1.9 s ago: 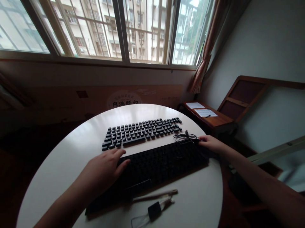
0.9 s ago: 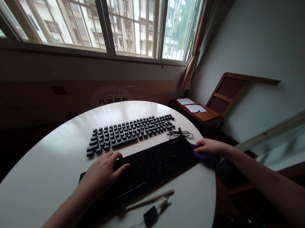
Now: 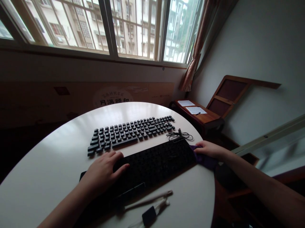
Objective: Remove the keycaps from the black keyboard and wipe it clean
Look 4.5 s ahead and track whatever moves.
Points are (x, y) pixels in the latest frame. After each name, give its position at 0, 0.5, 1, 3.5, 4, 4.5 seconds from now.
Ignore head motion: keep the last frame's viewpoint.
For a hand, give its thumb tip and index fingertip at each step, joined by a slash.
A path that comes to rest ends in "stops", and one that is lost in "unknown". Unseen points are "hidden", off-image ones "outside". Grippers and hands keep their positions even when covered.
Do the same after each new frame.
purple cleaning cloth: (205, 159) (200, 151) (204, 157) (206, 171) (198, 178) (193, 185)
right hand: (194, 153)/(195, 154) (186, 144)/(189, 146) (190, 150)/(195, 152) (192, 165)/(199, 171) (185, 171)/(191, 179) (178, 175)/(183, 182)

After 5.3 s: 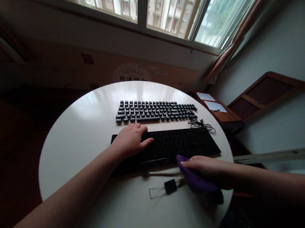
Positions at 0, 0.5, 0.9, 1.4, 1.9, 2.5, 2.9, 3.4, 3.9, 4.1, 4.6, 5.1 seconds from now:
purple cleaning cloth: (199, 181) (204, 166) (207, 158) (196, 159) (187, 166) (167, 172) (162, 173) (164, 172) (165, 171) (165, 172) (146, 179) (144, 181)
left hand: (153, 139)/(146, 134) (150, 137)/(143, 132) (142, 133)/(136, 131) (143, 136)/(137, 136) (143, 136)/(137, 136) (144, 137)/(138, 136) (140, 131)/(137, 131) (173, 216)/(178, 201) (161, 196)/(164, 191) (151, 203)/(156, 186) (111, 204)/(117, 184) (106, 205)/(117, 187)

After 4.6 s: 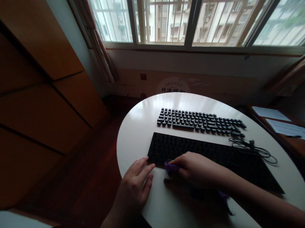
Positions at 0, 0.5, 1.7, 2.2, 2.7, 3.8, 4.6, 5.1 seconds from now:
purple cleaning cloth: (175, 170) (174, 171) (214, 140) outside (262, 154) (233, 151) (269, 149) (242, 143)
left hand: (150, 175)/(155, 164) (147, 173)/(154, 166) (148, 173)/(152, 164) (192, 181)/(203, 167) (201, 165)/(212, 164) (202, 170)/(212, 167) (201, 167)/(211, 166) (201, 168)/(212, 167)
right hand: (179, 171)/(171, 174) (178, 173)/(167, 173) (219, 133)/(207, 130) outside (260, 153)/(256, 154) (226, 151)/(215, 146) (286, 141)/(276, 139) (242, 147)/(239, 135)

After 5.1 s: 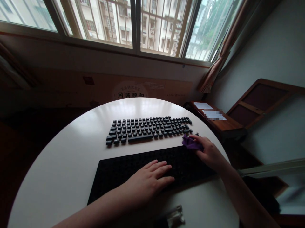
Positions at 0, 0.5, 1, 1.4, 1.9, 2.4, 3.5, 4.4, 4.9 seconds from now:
purple cleaning cloth: (193, 144) (205, 146) (192, 148) (188, 147) (187, 148) (193, 145) (177, 146) (176, 146) (216, 136)
right hand: (194, 147)/(189, 137) (204, 145)/(197, 139) (195, 152)/(186, 143) (191, 152)/(184, 147) (193, 155)/(184, 151) (200, 152)/(190, 143) (182, 152)/(172, 146) (181, 150)/(173, 146) (227, 128)/(220, 126)

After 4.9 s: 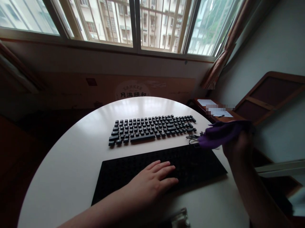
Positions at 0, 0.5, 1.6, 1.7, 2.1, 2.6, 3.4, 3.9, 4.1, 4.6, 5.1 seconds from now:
purple cleaning cloth: (222, 135) (195, 146) (186, 160) (182, 162) (184, 173) (180, 170) (174, 169) (208, 156) (233, 171) (189, 148) (187, 150)
left hand: (169, 194)/(178, 183) (169, 194)/(178, 184) (164, 182)/(176, 163) (166, 181)/(169, 152) (171, 177)/(173, 169) (163, 172)/(163, 176) (166, 170)/(163, 176) (168, 181)/(156, 187) (168, 183)/(156, 189) (167, 186)/(156, 188) (167, 186)/(156, 188)
right hand: (234, 126)/(226, 125) (195, 148)/(191, 146) (200, 152)/(196, 152) (196, 155)/(193, 155) (192, 167)/(190, 168) (190, 155)/(181, 155) (181, 171)/(175, 169) (226, 137)/(225, 142) (242, 175)/(244, 186) (189, 150)/(178, 143) (186, 149)/(182, 149)

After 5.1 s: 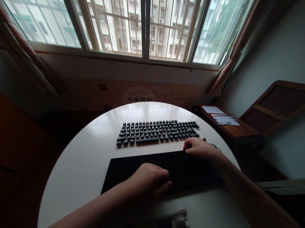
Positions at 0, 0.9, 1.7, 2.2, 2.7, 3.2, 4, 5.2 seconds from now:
purple cleaning cloth: (190, 154) (196, 151) (192, 154) (193, 152) (192, 155) (188, 154) (187, 154) (195, 154)
right hand: (188, 153)/(184, 153) (191, 151)/(189, 150) (188, 152)/(185, 152) (190, 142)/(188, 142) (196, 153)/(189, 153) (188, 153)/(185, 152) (189, 154)/(184, 152) (193, 152)/(186, 146)

